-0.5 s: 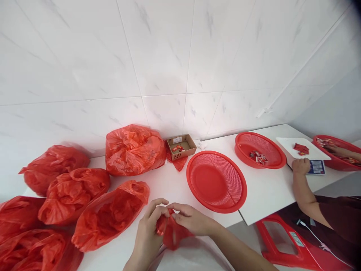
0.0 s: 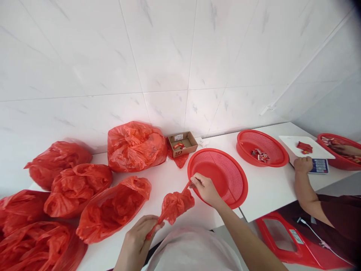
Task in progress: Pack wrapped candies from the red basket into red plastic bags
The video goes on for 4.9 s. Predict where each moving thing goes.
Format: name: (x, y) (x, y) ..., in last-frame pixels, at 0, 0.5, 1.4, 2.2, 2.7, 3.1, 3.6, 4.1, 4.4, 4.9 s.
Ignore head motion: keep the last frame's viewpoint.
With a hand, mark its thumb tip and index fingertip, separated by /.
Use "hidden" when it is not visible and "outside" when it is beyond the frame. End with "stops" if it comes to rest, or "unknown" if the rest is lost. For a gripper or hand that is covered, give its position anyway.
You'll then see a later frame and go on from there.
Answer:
small red plastic bag: (177, 205) (176, 205) (169, 214) (171, 209) (174, 219) (169, 215) (166, 211) (173, 208) (171, 211) (164, 221)
left hand: (157, 226)/(163, 227) (157, 209)/(168, 210) (164, 201)/(167, 215) (169, 204)/(172, 202) (169, 210)/(168, 206) (162, 199)/(160, 190) (167, 204)/(170, 200) (162, 204)/(164, 206) (165, 209)/(167, 213) (153, 235)/(158, 240)
right hand: (192, 179)/(193, 187) (181, 186)/(181, 192) (169, 227)/(170, 219) (181, 191)/(180, 203) (176, 205)/(171, 205) (171, 205)/(169, 208) (171, 202)/(173, 205) (186, 201)/(187, 206) (175, 216)/(166, 206) (166, 219)/(163, 225)

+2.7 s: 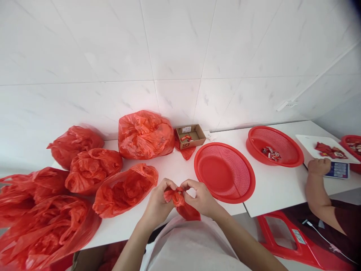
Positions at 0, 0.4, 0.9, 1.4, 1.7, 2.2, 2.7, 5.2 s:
small red plastic bag: (182, 205) (177, 201) (174, 197) (181, 195) (179, 198) (171, 206) (126, 263) hidden
left hand: (176, 197)/(176, 193) (171, 186)/(169, 178) (174, 191)/(178, 187) (170, 191)/(172, 192) (173, 195)/(175, 199) (162, 217)/(166, 222) outside unknown
right hand: (184, 193)/(179, 193) (179, 193)/(177, 195) (179, 190)/(181, 192) (193, 190)/(194, 195) (182, 203)/(174, 193) (173, 204)/(170, 210) (146, 243)/(135, 236) (216, 199)/(209, 197)

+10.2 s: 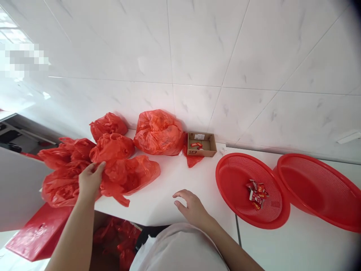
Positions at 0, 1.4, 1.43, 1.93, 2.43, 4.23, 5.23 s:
red plastic bag: hidden (188, 192) (189, 192) (187, 202) (199, 206) (192, 194) (207, 209)
right hand: (177, 201)/(172, 198) (216, 170)/(214, 169) (215, 171)/(214, 170) (193, 185)/(194, 192) (216, 178)/(214, 181) (207, 211)/(199, 197) (238, 189)/(232, 183)

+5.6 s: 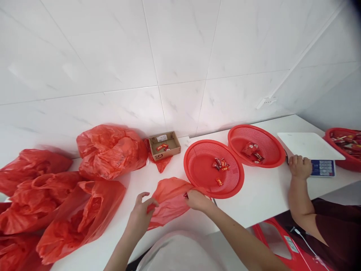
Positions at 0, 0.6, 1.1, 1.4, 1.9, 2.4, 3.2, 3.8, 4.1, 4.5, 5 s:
red plastic bag: (171, 200) (175, 212) (176, 208) (179, 211) (180, 208) (178, 210) (172, 208) (169, 208) (169, 210) (169, 208) (173, 208)
red and white wrapped candy: (187, 196) (176, 204) (177, 205) (177, 205) (177, 205) (177, 205) (177, 205) hidden hidden hidden hidden
orange wrapped candy: (219, 182) (219, 182) (209, 186) (203, 188) (192, 192) (166, 208) (166, 208) hidden hidden hidden hidden
handful of wrapped candies: (221, 164) (221, 164) (221, 164) (221, 164) (221, 164) (218, 163) (195, 181) (171, 207) (176, 201) (171, 204) (172, 204)
left hand: (152, 208)/(156, 208) (159, 208)/(161, 205) (154, 205)/(144, 192) (150, 221)/(158, 209) (156, 213)/(156, 193) (153, 219)/(157, 193) (148, 214)/(140, 202) (148, 214)/(145, 204) (148, 214)/(145, 205) stops
right hand: (187, 202)/(185, 204) (177, 206)/(174, 205) (199, 180)/(194, 175) (210, 177)/(212, 174) (192, 189)/(187, 185) (214, 166)/(218, 157) (194, 176)/(191, 178) (171, 205)/(166, 197) (179, 193)/(175, 187) (174, 200)/(169, 193) (195, 178)/(190, 174)

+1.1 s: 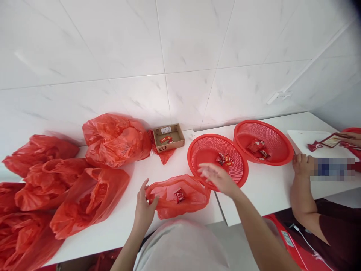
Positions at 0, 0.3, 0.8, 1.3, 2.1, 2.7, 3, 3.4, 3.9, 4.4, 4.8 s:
orange wrapped candy: (212, 179) (206, 181) (195, 184) (168, 197) (168, 197) hidden hidden hidden hidden hidden hidden
handful of wrapped candies: (225, 160) (225, 160) (225, 160) (223, 157) (199, 173) (174, 196) (179, 191) (174, 193) stops
left hand: (157, 193)/(148, 180) (153, 208)/(161, 197) (160, 201)/(160, 183) (157, 206)/(160, 183) (152, 201)/(144, 190) (152, 201)/(148, 192) (152, 201)/(149, 193) (152, 201)/(150, 192) (153, 201)/(151, 194) (154, 199)/(154, 199) (156, 197)/(155, 197)
right hand: (203, 172)/(198, 167) (213, 171)/(215, 168) (196, 181)/(190, 177) (218, 160)/(222, 152) (198, 168)/(195, 170) (174, 194)/(169, 187) (183, 184)/(179, 177) (177, 190)/(172, 183) (199, 170)/(194, 166) (213, 175)/(211, 167) (210, 174)/(212, 172)

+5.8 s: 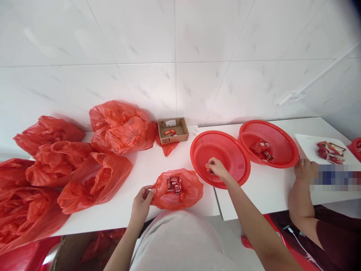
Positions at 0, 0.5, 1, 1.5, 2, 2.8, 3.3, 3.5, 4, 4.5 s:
red plastic bag: (177, 190) (174, 191) (172, 197) (159, 201) (156, 213) (163, 209) (159, 210) (162, 207) (170, 202) (166, 184)
handful of wrapped candies: (175, 184) (175, 184) (173, 193) hidden hidden hidden hidden hidden hidden hidden
orange wrapped candy: (197, 172) (176, 189) hidden hidden hidden hidden hidden hidden hidden hidden
left hand: (155, 188)/(155, 187) (153, 188)/(154, 190) (141, 203)/(141, 202) (123, 215)/(120, 203) (131, 205)/(138, 213) (169, 199)/(174, 201) (164, 194)/(167, 206) (167, 203)/(172, 209) (162, 196)/(168, 185) (141, 193)/(152, 187)
right hand: (206, 164)/(206, 165) (184, 179)/(184, 173) (203, 183)/(199, 179) (203, 180)/(201, 176) (194, 182)/(192, 179) (162, 207)/(155, 197) (173, 195)/(168, 194) (172, 188)/(161, 184) (176, 182)/(179, 193) (186, 161)/(184, 170)

